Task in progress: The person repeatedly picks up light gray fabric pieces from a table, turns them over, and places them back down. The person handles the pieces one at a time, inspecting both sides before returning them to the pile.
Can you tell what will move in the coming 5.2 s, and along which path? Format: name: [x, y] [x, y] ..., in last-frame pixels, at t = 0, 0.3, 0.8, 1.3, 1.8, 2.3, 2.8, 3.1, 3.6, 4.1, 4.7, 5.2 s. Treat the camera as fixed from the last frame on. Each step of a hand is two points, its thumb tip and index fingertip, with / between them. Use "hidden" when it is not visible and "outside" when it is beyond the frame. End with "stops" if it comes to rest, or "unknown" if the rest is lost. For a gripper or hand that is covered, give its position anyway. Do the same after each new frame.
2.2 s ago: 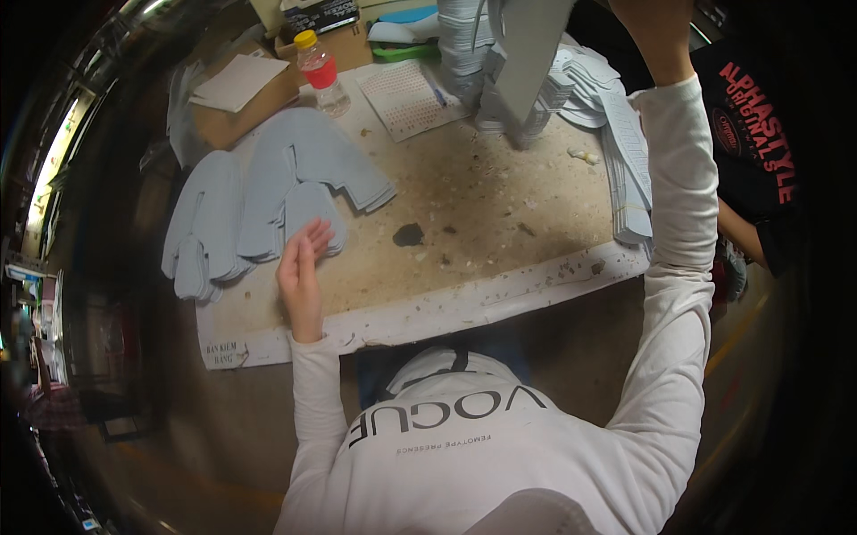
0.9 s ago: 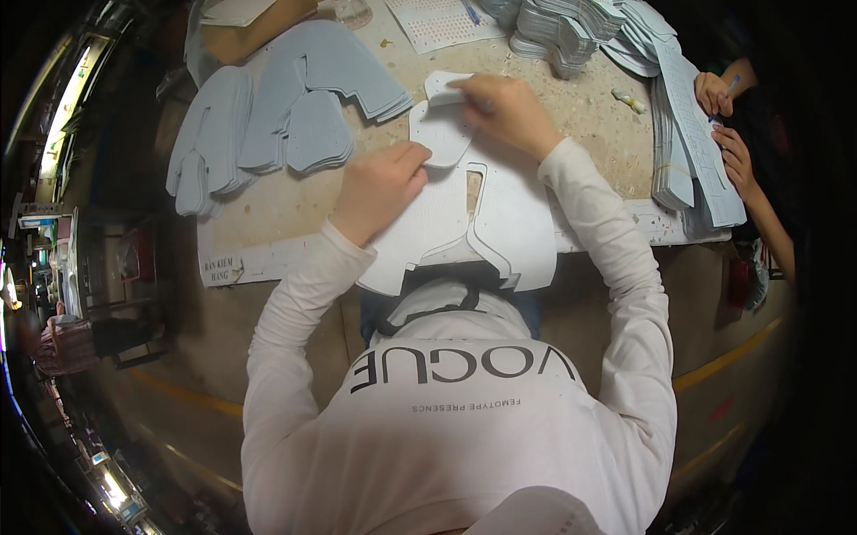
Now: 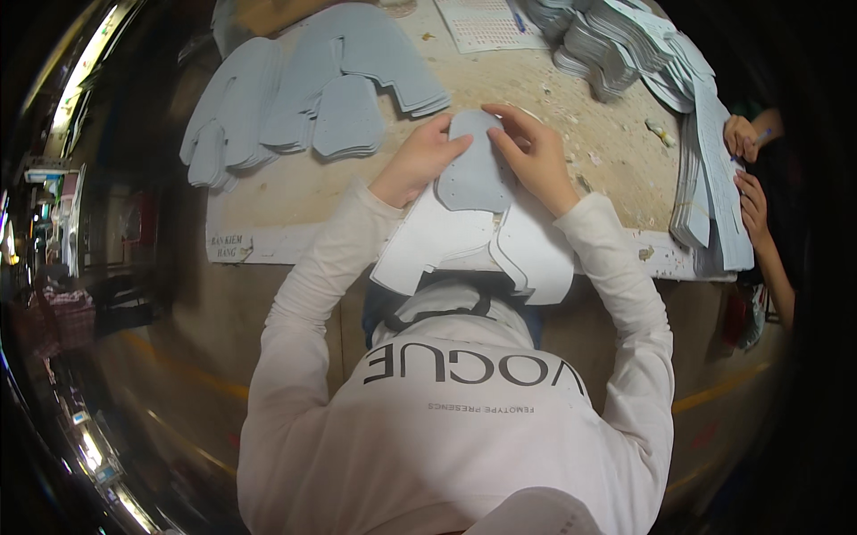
small gray shoe tongue pieces: [474, 163] [373, 107] [346, 116] stops
U-shaped light gray shoe upper piece: [506, 227] [506, 227] [495, 177] [663, 110] [584, 157] [498, 174] [494, 177] [503, 173] [500, 181] [501, 182] [492, 172] [492, 167]
U-shaped light gray shoe upper piece: hidden hidden hidden [482, 167] [442, 153] [412, 168] [404, 219] stops
left hand: [472, 138]/[474, 127] [359, 85]/[352, 68] [410, 123]/[405, 100] [448, 147]/[466, 118] [387, 195]/[376, 172] [387, 217]/[392, 181] [458, 75]/[461, 56] [490, 106]/[497, 121] [466, 90]/[499, 116] [464, 92]/[497, 115] [500, 87]/[487, 104] [498, 79]/[480, 89]
right hand: [494, 133]/[486, 111] [537, 111]/[527, 92] [539, 151]/[551, 124] [738, 122]/[744, 99] [667, 109]/[661, 78] [564, 192]/[558, 166] [505, 108]/[503, 104] [516, 102]/[504, 106] [533, 96]/[496, 120] [538, 94]/[496, 129] [489, 111]/[492, 107] [494, 141]/[493, 133]

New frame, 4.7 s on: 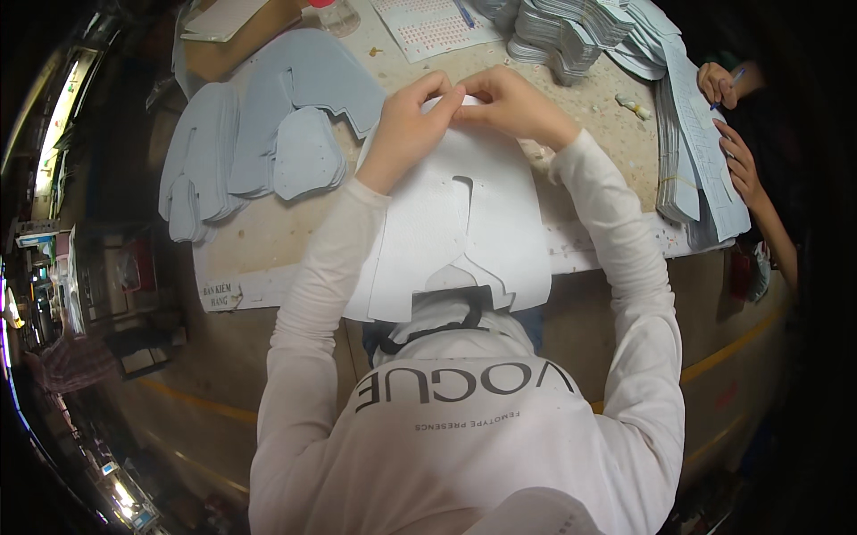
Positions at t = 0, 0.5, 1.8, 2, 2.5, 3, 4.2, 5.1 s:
U-shaped light gray shoe upper piece: [458, 181] [465, 173] [490, 199] [474, 191] [471, 185] [474, 180] [464, 176] [500, 169]
U-shaped light gray shoe upper piece: [368, 261] [368, 261] [368, 261] [368, 261] [368, 261] [368, 261] [368, 261] [323, 87]
left hand: [452, 89]/[443, 109] [451, 79]/[435, 93] [454, 80]/[437, 91] [473, 99]/[464, 95] [473, 115]/[470, 107] [456, 202]/[449, 192] [358, 310]/[373, 299] [242, 63]/[255, 83]
right hand: [446, 116]/[450, 110] [457, 145]/[457, 135] [623, 403]/[613, 411] [606, 239]/[583, 242] [454, 98]/[454, 103] [456, 88]/[468, 99] [463, 75]/[469, 80] [486, 128]/[466, 103]

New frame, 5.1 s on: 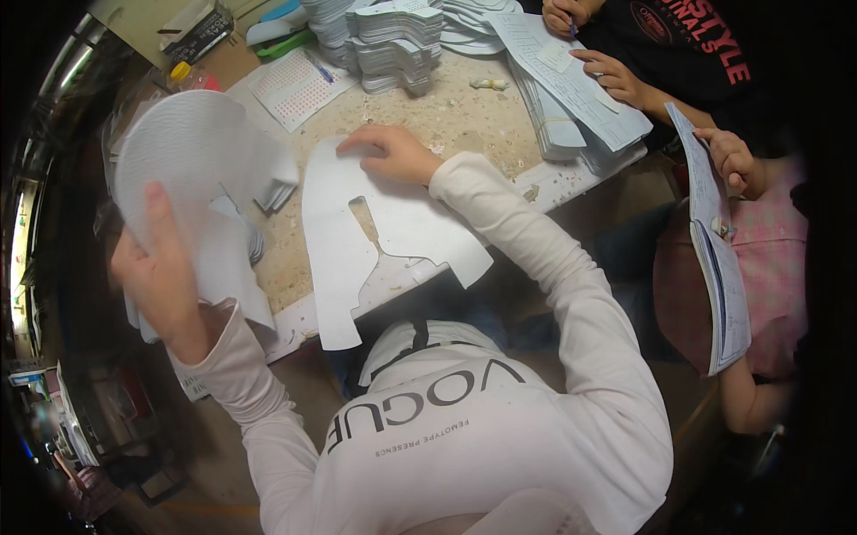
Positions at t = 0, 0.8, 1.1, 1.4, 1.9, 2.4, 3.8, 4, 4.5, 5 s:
U-shaped light gray shoe upper piece: [368, 194] [428, 244] stops
U-shaped light gray shoe upper piece: [201, 187] [353, 216] [352, 235] [348, 238] [347, 237] [343, 232] [351, 230] [355, 231] [381, 203] [380, 204]
left hand: [155, 185]/[169, 196] [310, 171]/[327, 174] [290, 175]/[326, 175] [287, 180]/[324, 179] [285, 181]/[320, 179] [307, 159]/[311, 172] [267, 152]/[272, 161] [267, 150]/[272, 166] [358, 134]/[357, 137] [360, 153]/[363, 144]
right hand: [366, 166]/[343, 152] [333, 135]/[333, 153] [331, 149]/[317, 177] [331, 152]/[320, 186] [330, 150]/[319, 192] [314, 185]/[323, 173] [430, 314]/[447, 312] [456, 327]/[467, 331] [526, 236]/[506, 252] [342, 138]/[345, 140]

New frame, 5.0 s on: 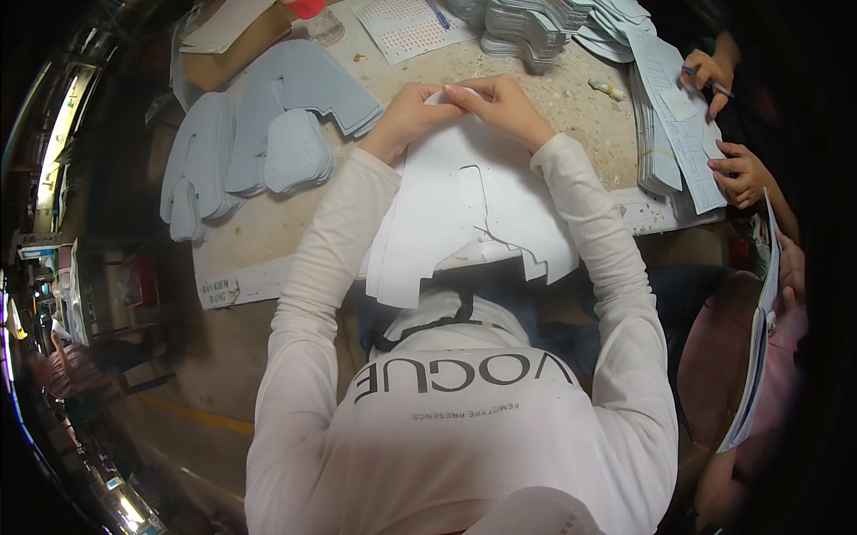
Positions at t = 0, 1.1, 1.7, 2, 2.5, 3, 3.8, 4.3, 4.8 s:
U-shaped light gray shoe upper piece: [533, 261] [533, 261] [400, 183] [415, 160] [497, 159] [481, 125] [442, 132] [435, 159] [221, 58]
U-shaped light gray shoe upper piece: [465, 167] [461, 175] [480, 169] [469, 170] [446, 185] [532, 252] [527, 265] hidden hidden
left hand: [463, 109]/[468, 102] [430, 289]/[443, 282] [361, 299]/[369, 287] [395, 273]/[392, 264] [393, 168]/[403, 155] [358, 183]/[344, 157] [361, 220]/[345, 202] [391, 240]/[391, 213] [200, 153]/[197, 119]
right hand: [450, 88]/[450, 91] [460, 82]/[470, 96] [490, 84]/[491, 70] [531, 142]/[499, 133] [507, 166]/[485, 153] [559, 136]/[554, 107] [534, 185]/[521, 158] [517, 212]/[506, 167] [341, 24]/outside

